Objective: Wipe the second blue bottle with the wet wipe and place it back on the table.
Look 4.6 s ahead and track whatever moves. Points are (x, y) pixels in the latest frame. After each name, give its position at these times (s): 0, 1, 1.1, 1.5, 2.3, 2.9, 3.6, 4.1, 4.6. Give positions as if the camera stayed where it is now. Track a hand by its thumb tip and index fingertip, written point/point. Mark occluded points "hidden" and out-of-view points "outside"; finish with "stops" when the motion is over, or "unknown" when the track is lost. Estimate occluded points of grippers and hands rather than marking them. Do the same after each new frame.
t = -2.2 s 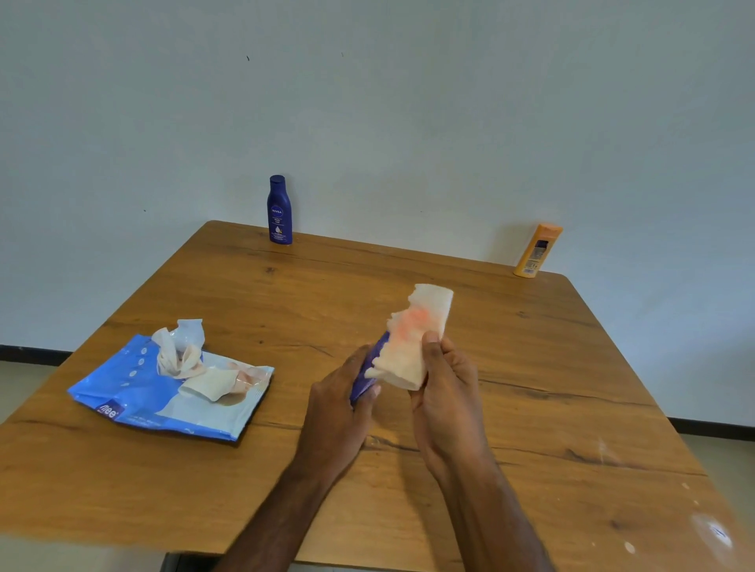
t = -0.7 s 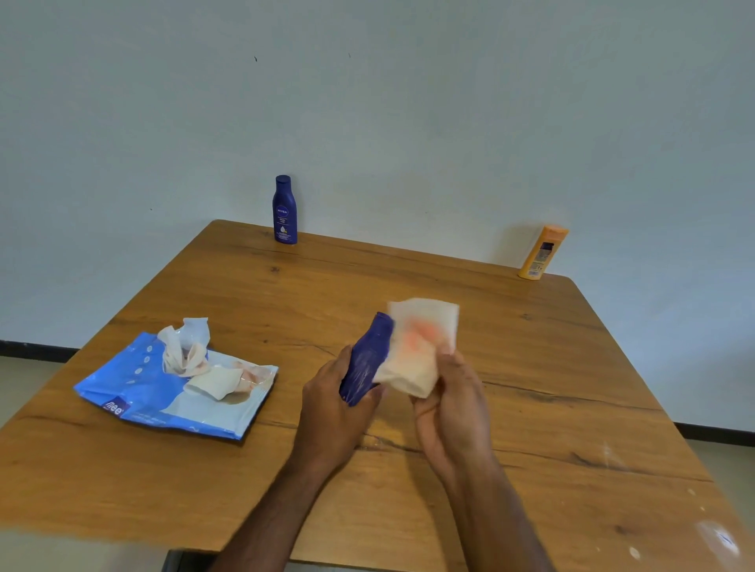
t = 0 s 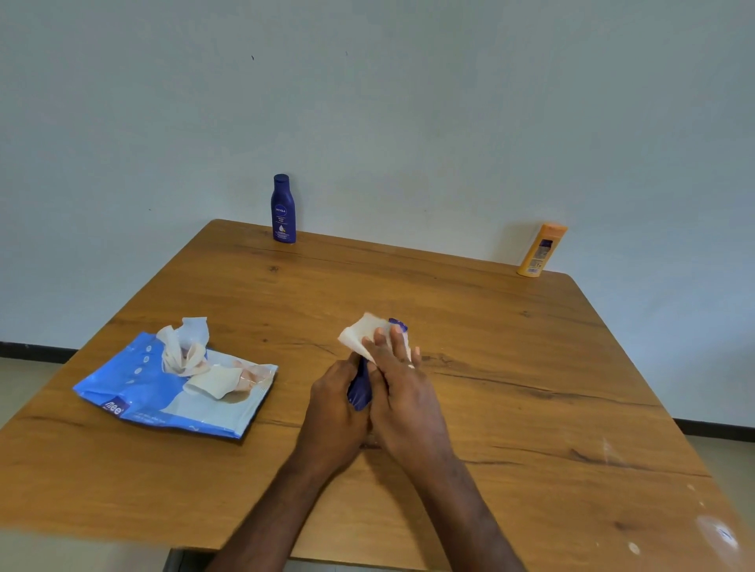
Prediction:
blue lotion bottle: (362, 380) (352, 372) (352, 369) (346, 389) (359, 365) (354, 369) (377, 369) (378, 370) (375, 375)
stained white wet wipe: (372, 336) (360, 340) (401, 350) (367, 329) (351, 367) (412, 372) (432, 387) (414, 349) (388, 347)
left hand: (380, 383)/(378, 380) (349, 361)/(376, 368) (341, 359)/(373, 361) (347, 358)/(378, 357) (338, 357)/(368, 357) (335, 358)/(369, 363) (358, 358)/(389, 359) stops
right hand: (377, 365)/(366, 333) (375, 364)/(362, 344) (420, 351)/(394, 348) (360, 363)/(362, 322) (367, 405)/(356, 364) (439, 360)/(416, 367) (461, 408)/(438, 377) (427, 361)/(426, 330) (394, 386)/(392, 342)

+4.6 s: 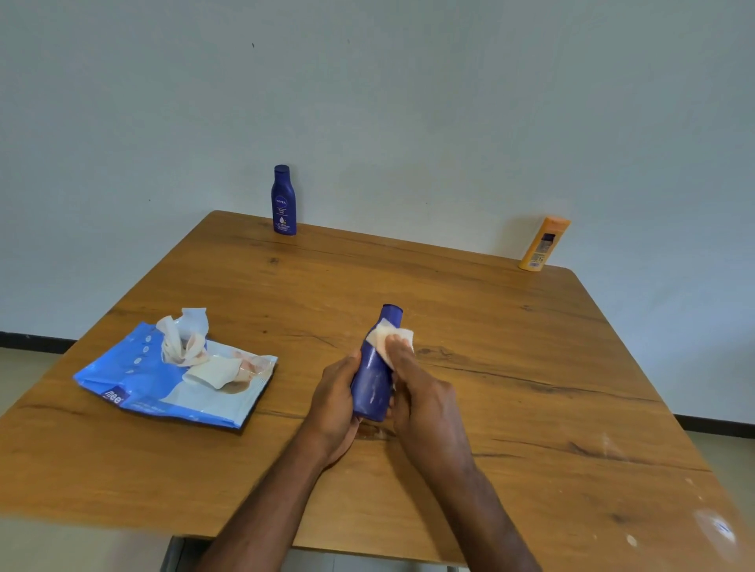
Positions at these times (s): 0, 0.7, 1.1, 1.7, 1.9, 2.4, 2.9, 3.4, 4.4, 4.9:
blue lotion bottle: (375, 367) (373, 368) (374, 364) (380, 363) (376, 367) (377, 354) (370, 352) (369, 351) (384, 368) (392, 369)
stained white wet wipe: (388, 339) (392, 326) (388, 350) (398, 345) (367, 346) (371, 365) (362, 374) (360, 377) (391, 336) (410, 331)
left hand: (362, 349)/(393, 354) (361, 351)/(392, 351) (359, 350)/(390, 359) (363, 354)/(392, 356) (370, 355)/(387, 350) (368, 358)/(388, 355) (359, 355)/(383, 359) (354, 352)/(382, 359) (370, 360)/(393, 355) (380, 362)/(401, 357)
right hand: (394, 378)/(392, 334) (390, 356)/(381, 320) (403, 376)/(396, 336) (412, 357)/(403, 340) (383, 363)/(373, 348) (382, 385)/(370, 369) (373, 404)/(359, 386) (374, 404)/(359, 386) (408, 354)/(393, 339) (422, 351)/(408, 335)

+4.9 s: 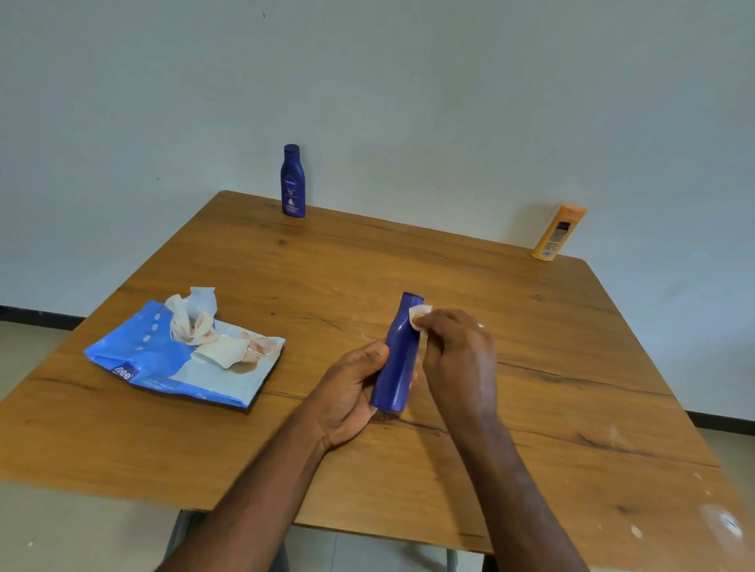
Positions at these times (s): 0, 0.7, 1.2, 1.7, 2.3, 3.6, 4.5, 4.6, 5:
blue lotion bottle: (400, 354) (393, 357) (393, 360) (385, 351) (389, 356) (392, 357) (402, 361) (406, 367) (399, 388)
stained white wet wipe: (420, 316) (395, 313) (392, 305) (431, 336) (423, 343) (421, 367) (416, 368) (421, 372) (415, 376)
left hand: (388, 346)/(410, 342) (391, 350)/(409, 337) (390, 348)/(410, 339) (387, 345)/(397, 335) (382, 347)/(395, 336) (383, 347)/(393, 336) (369, 333)/(395, 337) (372, 334)/(396, 332) (386, 345)/(403, 347)
right hand: (432, 337)/(417, 321) (410, 344)/(390, 332) (410, 329)/(392, 319) (437, 339)/(434, 315) (444, 345)/(432, 323) (439, 390)/(423, 377) (435, 399)/(417, 375) (442, 401)/(423, 376) (432, 398)/(419, 378)

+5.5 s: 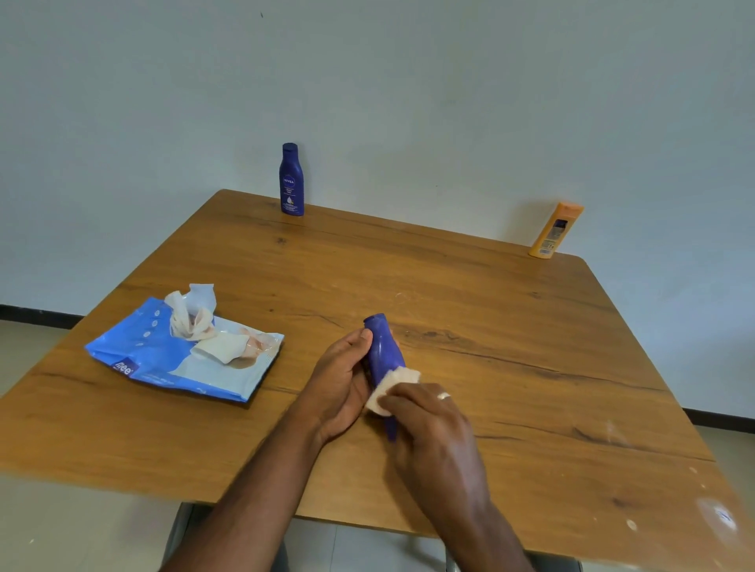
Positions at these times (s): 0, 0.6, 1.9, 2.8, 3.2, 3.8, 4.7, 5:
blue lotion bottle: (388, 367) (390, 376) (395, 385) (393, 381) (388, 375) (388, 377) (393, 383) (393, 392)
stained white wet wipe: (390, 387) (401, 386) (421, 405) (406, 419) (401, 388) (393, 327) (403, 414) (403, 369)
right hand: (397, 427)/(378, 407) (408, 418)/(390, 401) (433, 409)/(415, 393) (406, 448)/(392, 435) (403, 411)/(389, 400) (393, 343)/(379, 336) (406, 443)/(393, 431) (413, 370)/(401, 362)

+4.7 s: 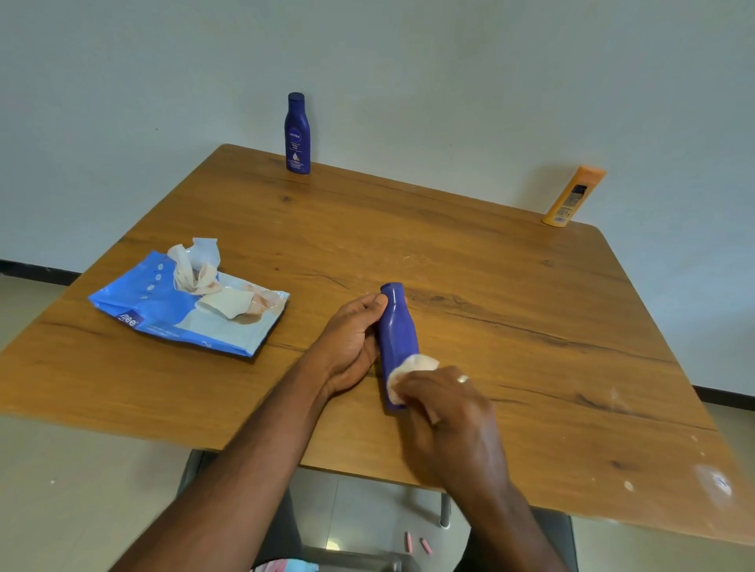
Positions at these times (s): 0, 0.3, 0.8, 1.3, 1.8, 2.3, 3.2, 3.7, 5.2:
stained white wet wipe: (409, 373) (411, 329) (425, 392) (418, 389) (403, 308) (424, 374) (426, 362) (417, 342) (405, 315)
right hand: (412, 401)/(398, 389) (420, 331)/(409, 322) (432, 405)/(422, 397) (426, 400)/(417, 391) (402, 327)/(389, 324) (409, 398)/(417, 376) (428, 394)/(422, 375) (421, 359)/(418, 342) (407, 331)/(395, 327)

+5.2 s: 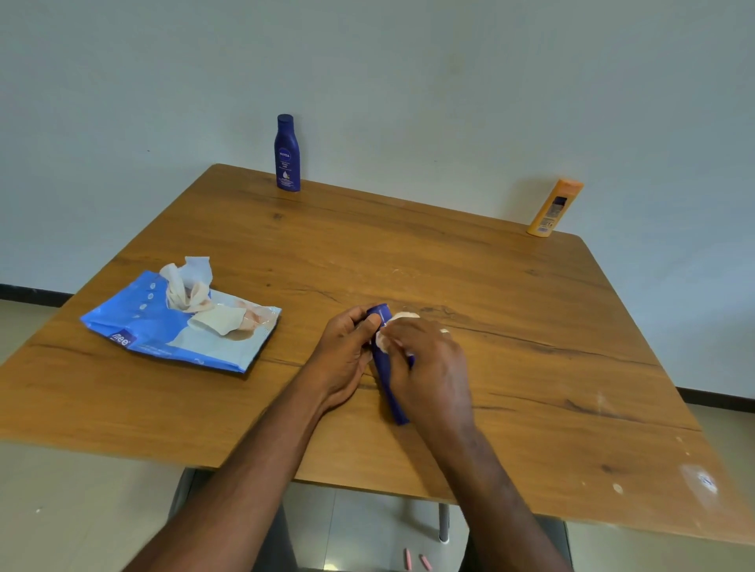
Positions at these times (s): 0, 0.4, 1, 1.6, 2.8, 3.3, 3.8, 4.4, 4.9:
blue lotion bottle: (385, 367) (408, 344) (404, 322) (394, 317) (404, 323) (399, 324) (376, 322) (383, 307) (388, 312)
stained white wet wipe: (394, 327) (442, 371) (431, 296) (423, 284) (447, 341) (435, 308) (409, 299) (417, 292) (423, 295)
left hand: (380, 317)/(391, 309) (381, 310)/(384, 296) (429, 322)/(436, 294) (418, 315)/(430, 294) (418, 350)/(413, 302) (406, 339)/(406, 309) (399, 326)/(402, 298) (396, 318)/(397, 297) (401, 325)/(403, 303)
right hand: (397, 343)/(385, 339) (439, 396)/(436, 372) (438, 311)/(433, 296) (413, 301)/(413, 293) (449, 318)/(449, 320) (441, 319)/(441, 300) (408, 323)/(395, 312) (429, 289)/(417, 279) (429, 291)/(418, 289)

